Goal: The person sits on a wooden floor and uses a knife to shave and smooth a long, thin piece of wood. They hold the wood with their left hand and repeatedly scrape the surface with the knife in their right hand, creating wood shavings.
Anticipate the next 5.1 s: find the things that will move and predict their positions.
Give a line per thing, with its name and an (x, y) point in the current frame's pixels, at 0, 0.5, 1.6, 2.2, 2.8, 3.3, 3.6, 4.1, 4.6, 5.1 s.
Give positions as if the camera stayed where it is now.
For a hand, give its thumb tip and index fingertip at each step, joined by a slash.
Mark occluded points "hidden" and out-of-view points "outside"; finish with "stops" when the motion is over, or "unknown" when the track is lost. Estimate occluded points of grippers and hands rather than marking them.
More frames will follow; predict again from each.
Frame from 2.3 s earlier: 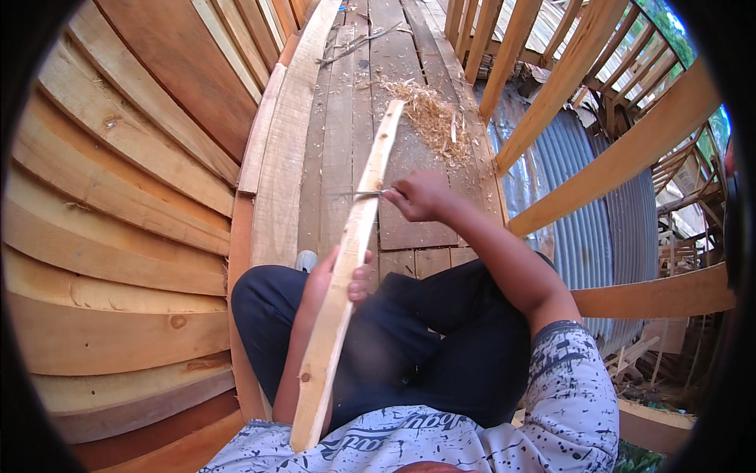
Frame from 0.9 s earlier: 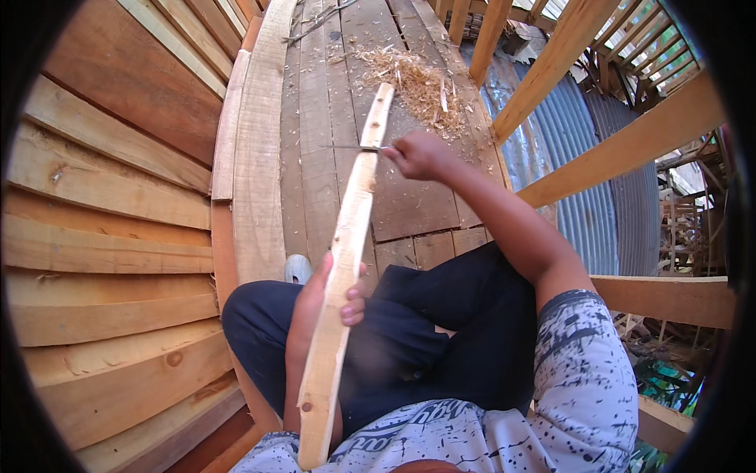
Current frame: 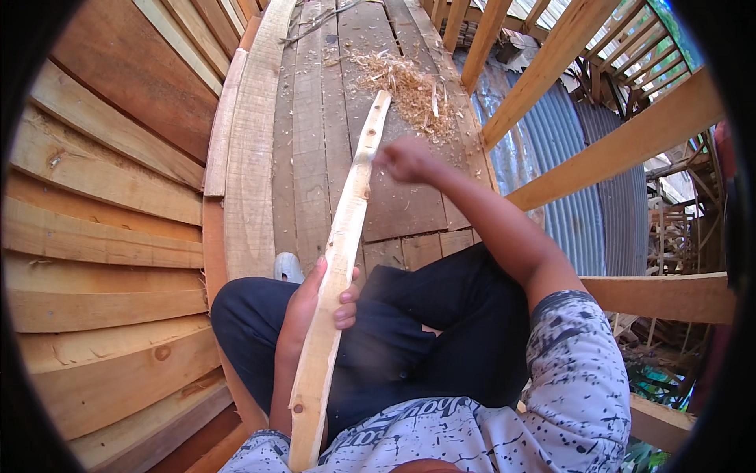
long pale wooden stick: (340, 260) (340, 261) (338, 262) (336, 263) (332, 258) (337, 254) (333, 262) (335, 256) (354, 229) (346, 230)
knife: (369, 160) (365, 161) (369, 133) (356, 149) (356, 148) (368, 128) (351, 168) (357, 138) (395, 101) (381, 108)
left hand: (316, 255)/(355, 272) (319, 256)/(358, 273) (317, 254)/(356, 271) (316, 256)/(353, 273) (312, 260)/(350, 276) (313, 259)/(355, 274) (310, 260)/(352, 273) (315, 260)/(354, 269) (308, 301)/(360, 317) (295, 330)/(345, 342)
right hand: (374, 156)/(393, 161) (382, 157)/(400, 160) (383, 145)/(394, 157) (367, 158)/(386, 174) (372, 150)/(390, 173) (382, 138)/(390, 160) (365, 178)/(380, 186) (353, 167)/(369, 191) (377, 136)/(391, 164) (373, 135)/(379, 169)

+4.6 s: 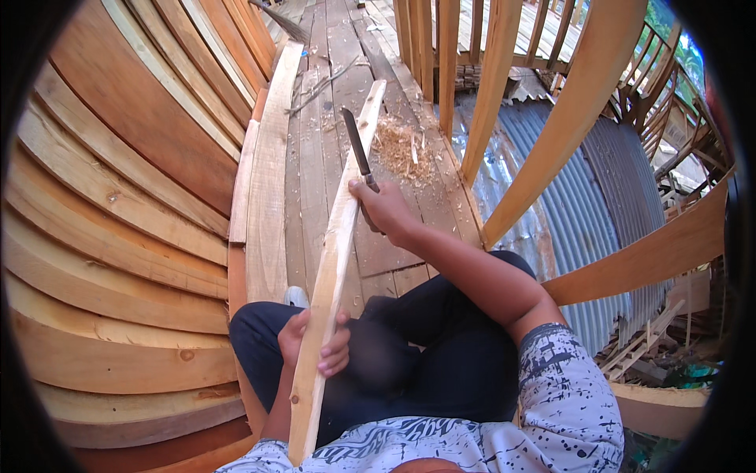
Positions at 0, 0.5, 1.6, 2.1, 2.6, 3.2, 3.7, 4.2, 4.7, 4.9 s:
long pale wooden stick: (334, 254) (325, 254) (297, 276) (301, 290) (268, 260) (248, 266) (249, 264) (253, 264) (257, 263) (260, 261)
knife: (360, 156) (348, 163) (362, 150) (363, 159) (375, 186) (350, 172) (325, 173) (357, 166) (351, 172) (342, 165)
left hand: (299, 307)/(338, 320) (286, 326)/(326, 340) (283, 271)/(314, 269) (283, 307)/(318, 292) (239, 269)/(288, 255) (218, 284)/(263, 268) (219, 284)/(266, 270) (225, 283)/(270, 270) (228, 281)/(275, 270) (230, 282)/(278, 272)
right hand: (350, 185)/(364, 205) (345, 184)/(354, 210) (364, 174)/(367, 195) (367, 179)/(370, 198) (393, 197)/(391, 192) (372, 187)/(347, 177) (358, 175)/(337, 166) (387, 174)/(367, 159) (381, 187)/(360, 172) (368, 180)/(352, 167)

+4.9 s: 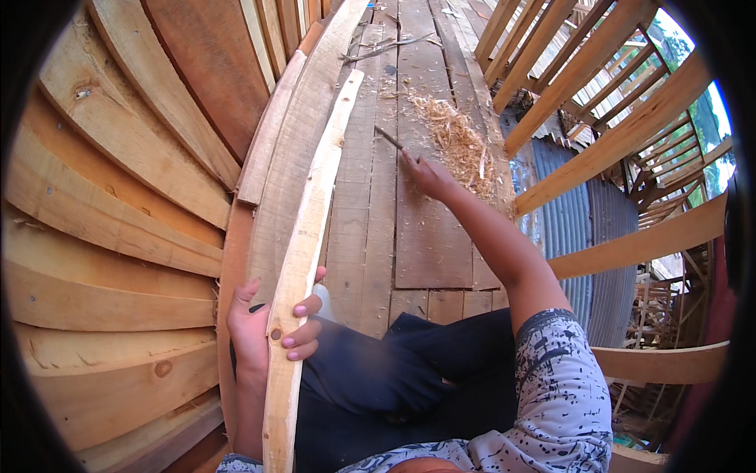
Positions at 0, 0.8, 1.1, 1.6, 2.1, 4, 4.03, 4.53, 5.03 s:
long pale wooden stick: (302, 254) (304, 253) (306, 253) (309, 245) (310, 247) (313, 301) (314, 300) (313, 296) (317, 293)
knife: (396, 143) (405, 142) (411, 118) (417, 109) (395, 110) (447, 209) (436, 220) (430, 213) (448, 191)
left hand: (250, 277)/(323, 273) (251, 278)/(324, 275) (256, 278)/(326, 275) (264, 280)/(326, 274) (280, 286)/(326, 275) (290, 300)/(341, 294) stops
right hand: (419, 171)/(406, 150) (427, 168)/(416, 146) (429, 149)/(422, 124) (422, 133)/(424, 113) (410, 136)/(402, 113) (482, 237)/(459, 216) (479, 242)/(452, 225) (466, 238)/(445, 218) (466, 229)/(447, 207)

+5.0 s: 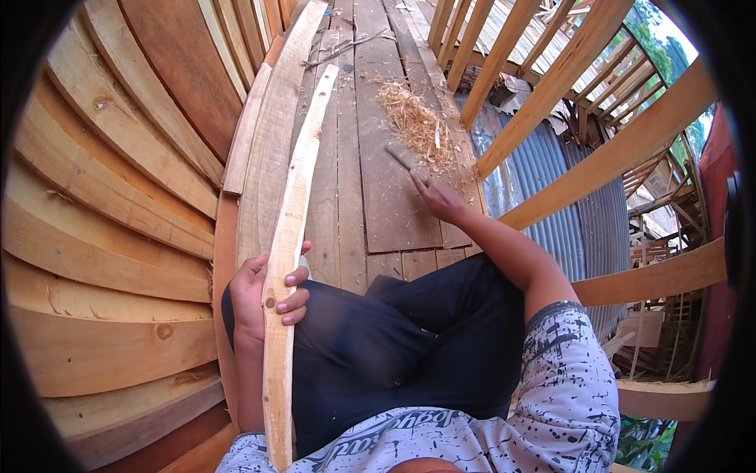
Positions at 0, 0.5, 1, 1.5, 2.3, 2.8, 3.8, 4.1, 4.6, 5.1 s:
knife: (405, 164) (403, 224) (396, 219) (390, 165) (384, 181) (401, 236) (431, 164) (419, 195) (448, 188) (437, 186)
right hand: (428, 197)/(406, 178) (416, 220)/(388, 220) (416, 216)/(386, 212) (417, 195)/(393, 180) (411, 198)/(385, 186) (415, 219)/(386, 217) (456, 183)/(451, 176) (451, 205)/(446, 198) (464, 199)/(470, 196) (458, 199)/(463, 195)

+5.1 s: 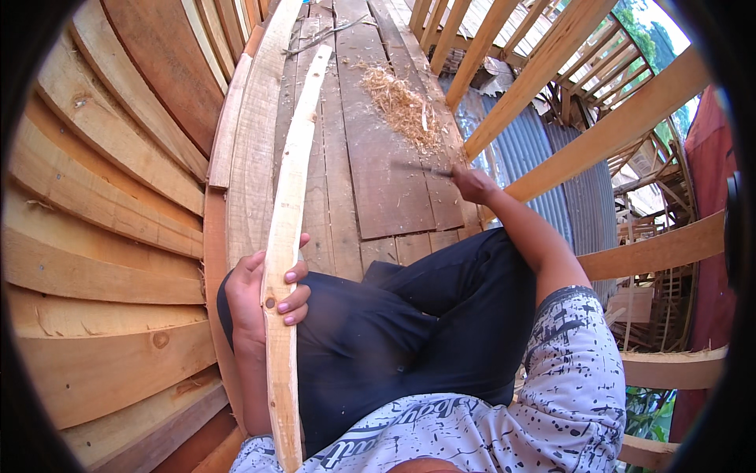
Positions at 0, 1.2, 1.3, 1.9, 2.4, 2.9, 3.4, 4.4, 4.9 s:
long pale wooden stick: (283, 242) (285, 239) (285, 239) (285, 239) (286, 238) (285, 241) (284, 240) (292, 239) (317, 241)
knife: (430, 169) (429, 194) (445, 166) (410, 186) (431, 152) (402, 171) (381, 143) (404, 131) (446, 118)
left hand: (260, 251)/(308, 239) (261, 251)/(307, 238) (259, 252)/(307, 239) (260, 250)/(306, 239) (260, 251)/(306, 240) (260, 251)/(307, 238) (261, 253)/(306, 241) (272, 247)/(316, 242) (310, 233)/(341, 238)
right hand: (451, 182)/(456, 177) (459, 183)/(460, 180) (467, 174)/(470, 171) (437, 187)/(443, 183) (446, 173)/(452, 170) (426, 181)/(434, 177) (401, 158)/(410, 157) (415, 143)/(428, 144) (448, 124)/(440, 133)

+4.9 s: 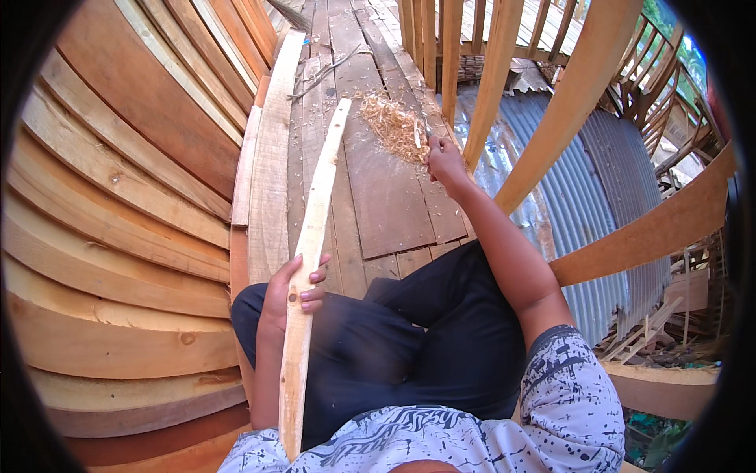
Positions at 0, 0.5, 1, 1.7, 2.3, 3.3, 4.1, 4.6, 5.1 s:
long pale wooden stick: (306, 263) (317, 266) (324, 265) (322, 266) (316, 268) (315, 260) stops
knife: (428, 132) (419, 135) (380, 175) (332, 246) (323, 247) (323, 246) (315, 244) (320, 235) (316, 242)
left hand: (298, 257)/(328, 259) (311, 258)/(337, 261) (321, 251)/(341, 264) (317, 254)/(333, 270) (311, 247)/(328, 261) (306, 265)/(321, 275) (302, 266)/(318, 275) stops
right hand: (429, 138)/(426, 148) (420, 141)/(420, 147) (382, 180)/(385, 188) (354, 228)/(370, 241) (349, 237)/(364, 239) (345, 239)/(362, 236) (337, 234)/(356, 237) stops

